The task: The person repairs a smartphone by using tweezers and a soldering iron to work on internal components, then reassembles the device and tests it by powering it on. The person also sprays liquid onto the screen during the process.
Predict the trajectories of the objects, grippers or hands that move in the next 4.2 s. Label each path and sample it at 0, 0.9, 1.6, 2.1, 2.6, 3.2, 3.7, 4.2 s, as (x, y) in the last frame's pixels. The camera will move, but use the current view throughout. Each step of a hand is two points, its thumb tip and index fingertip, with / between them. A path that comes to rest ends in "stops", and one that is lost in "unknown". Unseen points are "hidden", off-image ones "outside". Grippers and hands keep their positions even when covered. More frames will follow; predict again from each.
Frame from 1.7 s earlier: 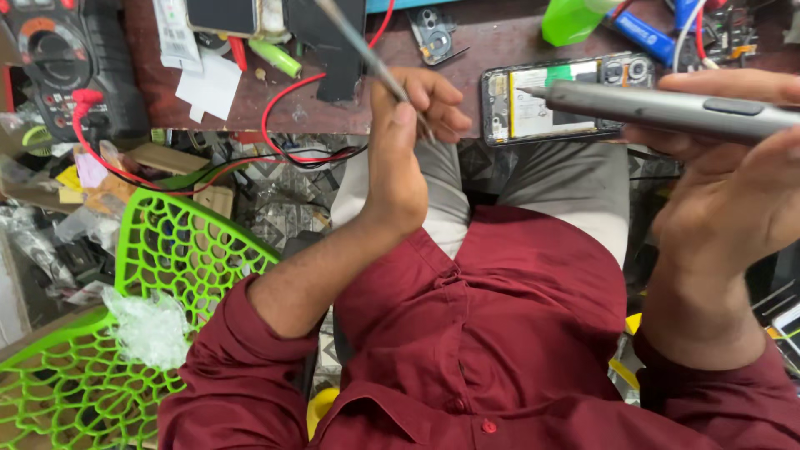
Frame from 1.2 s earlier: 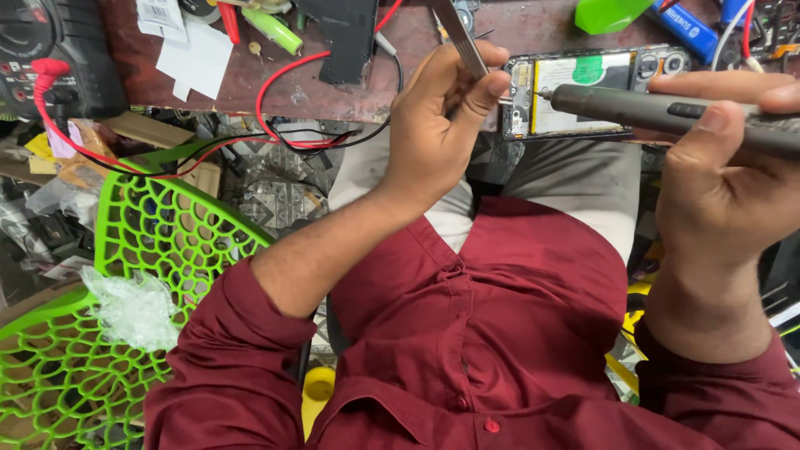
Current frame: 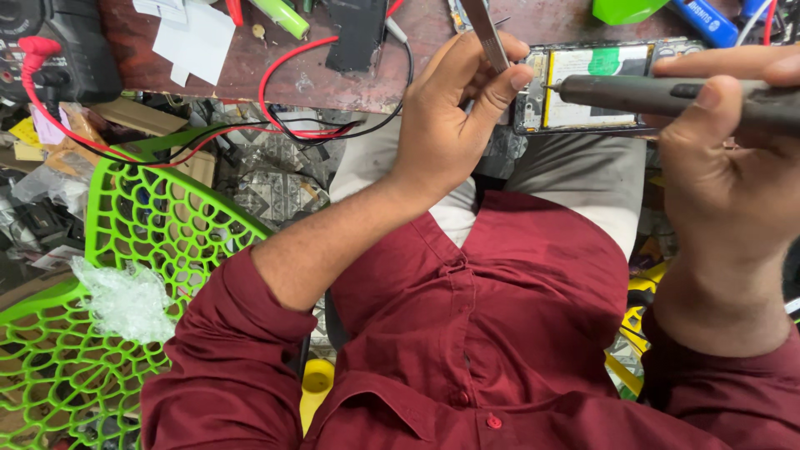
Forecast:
smartphone with back cover removed: (609, 87) (600, 91) (596, 91) (596, 90) (598, 89) (638, 110) stops
grey electric screwdriver: (694, 98) (679, 83) (668, 83) (668, 82) (670, 82) outside hidden hidden
curved metal tweezers: (486, 34) (477, 49) (456, 71) (457, 71) (454, 69) (630, 135) (769, 267) (709, 291)
left hand: (522, 74)/(512, 59) (513, 88)/(502, 69) (507, 92)/(496, 69) (508, 90)/(496, 70) (508, 89)/(496, 69) (610, 151)/(600, 138) (725, 280)/(741, 262) (673, 283)/(710, 274)
right hand: (716, 95)/(719, 88) (667, 91)/(688, 75) (644, 99)/(666, 75) (636, 107)/(657, 75) (635, 115)/(658, 77) outside outside unknown

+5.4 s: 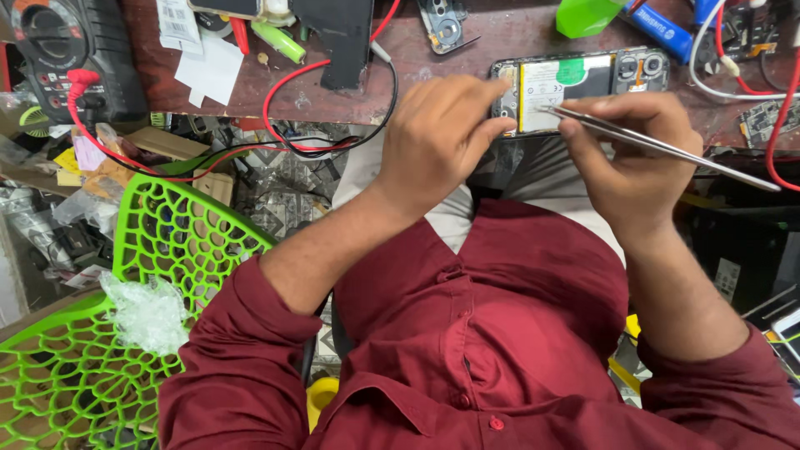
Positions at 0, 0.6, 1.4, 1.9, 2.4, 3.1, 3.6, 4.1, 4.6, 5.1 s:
smartphone with back cover removed: (579, 90) (577, 81) (584, 91) (584, 91) (584, 91) (573, 111) (564, 104) (559, 91) (552, 90) (551, 91)
curved metal tweezers: (660, 146) (607, 119) (629, 119) (734, 115) outside outside (785, 157) (752, 156) (729, 154) (719, 165)
left hand: (514, 128)/(504, 92) (502, 113)/(487, 56) (493, 121)/(496, 94) outside unknown
right hand: (568, 126)/(601, 109) (522, 96)/(567, 86) (548, 118)/(596, 103) (672, 104)/(734, 102) outside/(784, 155) outside (743, 131)/(772, 130) (684, 140)/(723, 135) (672, 128)/(702, 138) (658, 130)/(690, 142)

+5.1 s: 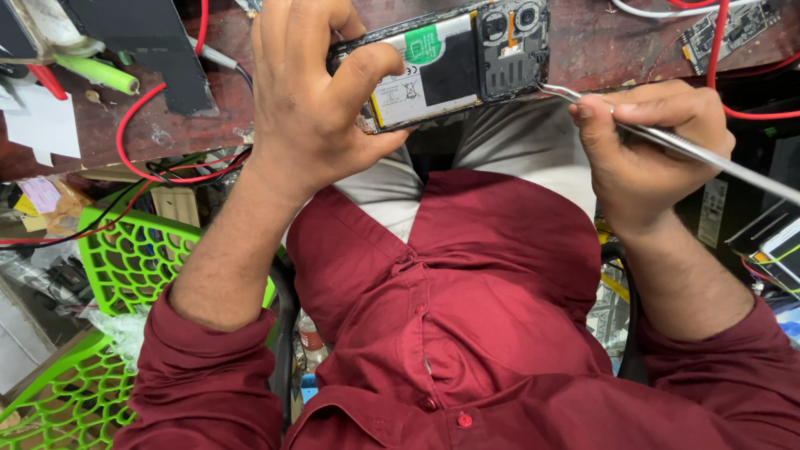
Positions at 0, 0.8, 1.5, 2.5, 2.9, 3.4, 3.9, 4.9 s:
smartphone with back cover removed: (442, 65) (442, 69) (441, 83) (430, 171) (430, 171) (430, 171) (401, 124) (394, 128)
grey electric screwdriver: hidden hidden hidden hidden (786, 257) (791, 154) (721, 128) (690, 64)
curved metal tweezers: (675, 143) (663, 155) (718, 143) (799, 309) outside outside (757, 159) (770, 93)
left hand: (385, 121)/(381, 70) (385, 127)/(390, 68) (393, 133)/(393, 78) (469, 239)/(455, 216) (682, 265)/(716, 224) (679, 258)/(753, 156) (464, 164)/(480, 132) (456, 163)/(479, 138)
right hand: (587, 102)/(633, 111) (580, 105)/(612, 131) (644, 108)/(681, 139) outside outside (738, 198)/(775, 142) (693, 170)/(723, 137) (703, 87)/(716, 59)

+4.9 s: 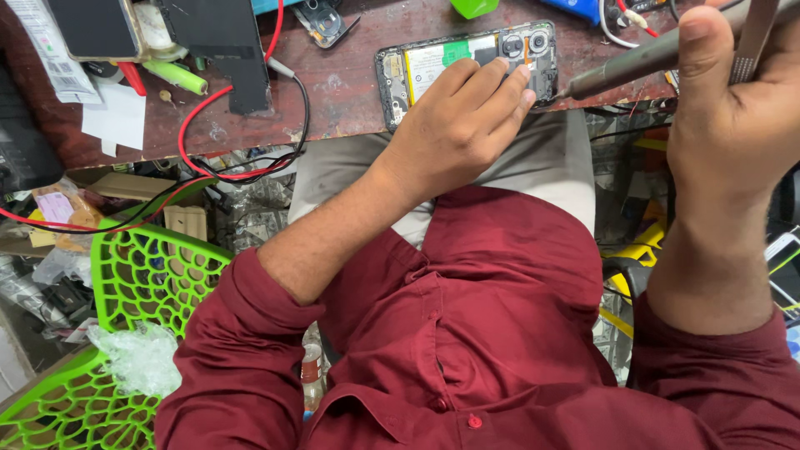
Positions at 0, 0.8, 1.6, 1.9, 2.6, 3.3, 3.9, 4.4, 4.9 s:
smartphone with back cover removed: (465, 72) (465, 73) (478, 56) (472, 71) (469, 72) (478, 81) (491, 52) (502, 58) (496, 85)
grey electric screwdriver: (688, 40) (685, 79) (700, 62) (693, 76) (671, 84) (703, 96) (766, 42) hidden hidden
curved metal tweezers: (751, 44) (683, 112) (703, 81) (688, 90) (654, 107) (765, 99) (766, 149) (724, 41) (738, 47)
left hand: (505, 115)/(525, 92) (504, 117)/(525, 91) (514, 103)/(528, 78) (509, 115)/(525, 91) (507, 119)/(523, 90) (514, 123)/(530, 99) (525, 98)/(541, 76) (536, 114)/(519, 105) (498, 155)/(490, 40)
right hand: (702, 40)/(709, 26) (624, 106)/(672, 51) (674, 93)/(686, 54) (664, 104)/(672, 67) (613, 101)/(639, 64) (719, 122)/(729, 79) outside/(782, 119) outside outside

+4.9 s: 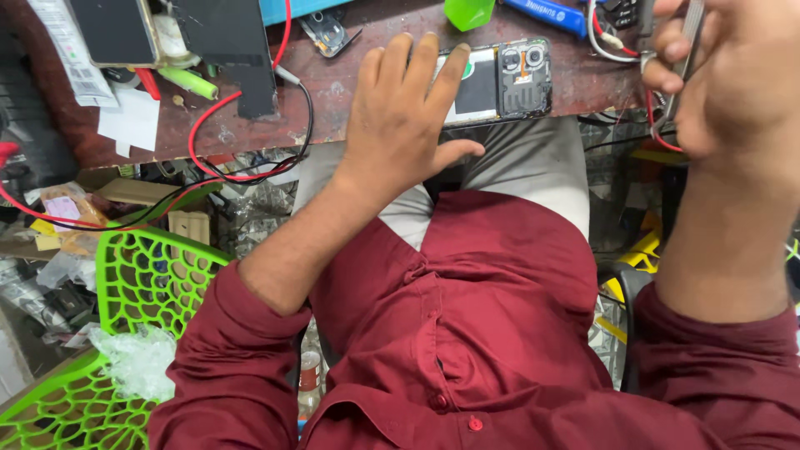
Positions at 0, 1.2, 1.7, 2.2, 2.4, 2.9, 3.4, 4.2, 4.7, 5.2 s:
smartphone with back cover removed: (465, 85) (466, 227) (456, 222) (461, 243) (461, 243) (438, 241) (393, 236) (407, 251) (404, 234) (463, 260)
curved metal tweezers: (684, 53) hidden (698, 120) (694, 258) (679, 276) (674, 276) (660, 272) (655, 267) (649, 176) hidden
left hand: (473, 152)/(459, 45) (506, 248)/(448, 203) (503, 247)/(433, 205) (515, 278)/(448, 248) (515, 275)/(449, 250) (513, 264)/(453, 257) (467, 248)/(467, 258) (485, 257)/(448, 272) (451, 243)/(374, 224) (491, 235)/(484, 201)
right hand: outside/(681, 6) (688, 189)/(657, 162) (715, 158)/(714, 147) (734, 322)/(698, 235) (683, 309)/(670, 260) (658, 301)/(640, 250) (592, 307)/(583, 241) (623, 313)/(647, 260) (648, 205)/(639, 154) unknown

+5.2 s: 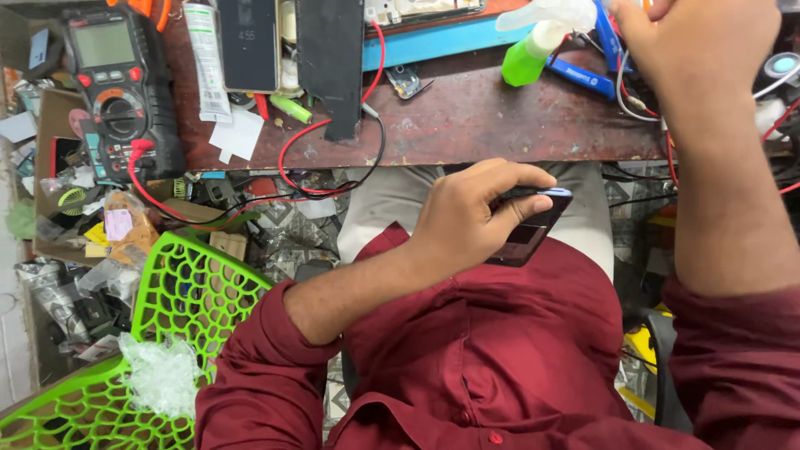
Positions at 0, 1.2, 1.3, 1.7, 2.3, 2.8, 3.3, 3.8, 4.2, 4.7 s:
smartphone with back cover removed: (525, 225) (609, 126) (608, 129) (597, 131) (573, 121) (579, 106) (579, 113) stops
left hand: (549, 203)/(545, 177) (509, 134)/(504, 136) (511, 136)/(503, 137) (505, 145)/(496, 135) (487, 134)/(475, 136) (486, 108)/(489, 100) (494, 124)/(484, 77) (490, 125)/(494, 86) (491, 119)/(492, 91) (490, 113)/(493, 112)

